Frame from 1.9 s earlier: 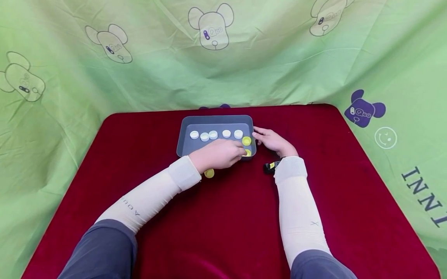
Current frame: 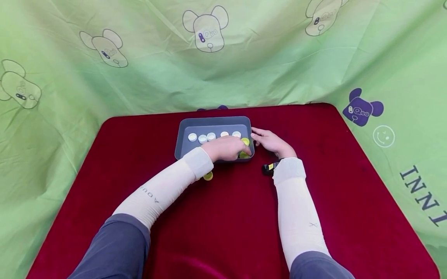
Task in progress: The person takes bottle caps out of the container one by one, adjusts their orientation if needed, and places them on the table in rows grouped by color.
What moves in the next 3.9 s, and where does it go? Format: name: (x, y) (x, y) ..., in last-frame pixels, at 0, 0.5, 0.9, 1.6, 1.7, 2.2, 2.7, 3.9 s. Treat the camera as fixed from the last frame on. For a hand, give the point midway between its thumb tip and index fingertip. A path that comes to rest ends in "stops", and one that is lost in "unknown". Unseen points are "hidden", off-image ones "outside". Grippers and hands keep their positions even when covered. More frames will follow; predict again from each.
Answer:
yellow bottle cap: (244, 154) (244, 155) (244, 155) (243, 152) (241, 153) (240, 153) (241, 151) (228, 149)
left hand: (249, 155) (250, 158) (247, 158) (243, 155) (243, 155) (245, 155) (247, 151) (238, 152)

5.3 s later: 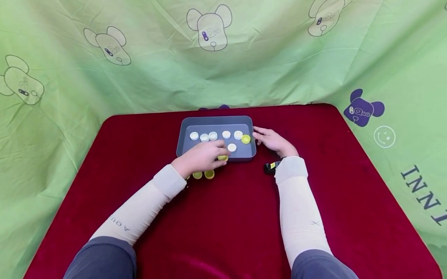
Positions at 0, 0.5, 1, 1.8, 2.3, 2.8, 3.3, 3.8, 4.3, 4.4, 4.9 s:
yellow bottle cap: (223, 157) (221, 161) (219, 165) (218, 170) (220, 171) stops
left hand: (232, 161) (230, 164) (228, 168) (227, 173) (228, 174) (228, 174) (228, 175) (228, 176) (228, 177) (228, 177) (232, 162)

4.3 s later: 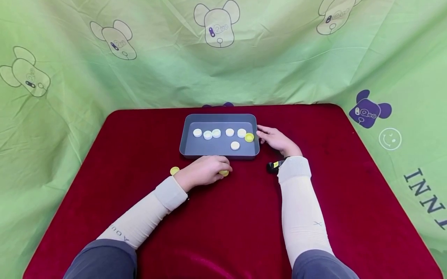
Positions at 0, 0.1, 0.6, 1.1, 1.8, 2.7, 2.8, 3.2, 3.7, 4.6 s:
left hand: (231, 175) (231, 175) (236, 160) (242, 151) (250, 140) (258, 136) (259, 136) (260, 137) (258, 140) (255, 144)

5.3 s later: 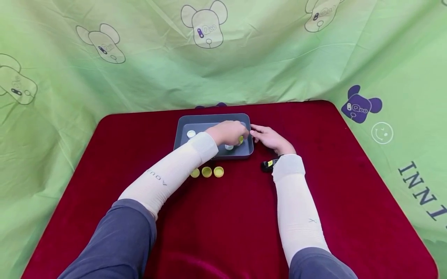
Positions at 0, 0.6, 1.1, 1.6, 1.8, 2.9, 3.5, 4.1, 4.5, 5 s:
yellow bottle cap: (241, 139) (238, 139) (234, 141) (235, 143) (235, 142) (230, 147) (228, 150) (228, 157) (227, 160) (229, 162)
left hand: (248, 141) (246, 142) (242, 143) (244, 145) (243, 145) (240, 149) (237, 153) (236, 159) (236, 163) (238, 165)

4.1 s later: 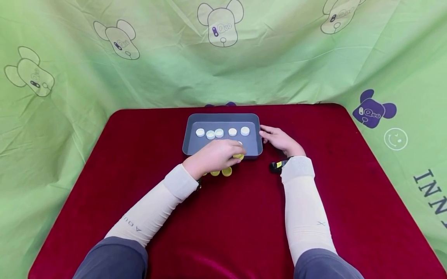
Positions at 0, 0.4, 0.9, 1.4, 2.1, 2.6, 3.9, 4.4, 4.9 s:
yellow bottle cap: (238, 157) (238, 159) (239, 162) (239, 165) (240, 168) (240, 170) stops
left hand: (247, 159) (247, 163) (248, 165) (247, 169) (250, 171) stops

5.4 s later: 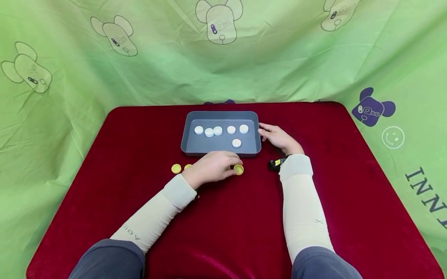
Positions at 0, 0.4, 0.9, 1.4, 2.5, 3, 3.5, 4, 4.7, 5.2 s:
left hand: (243, 171) (229, 159) (213, 149) (206, 142) (208, 132) stops

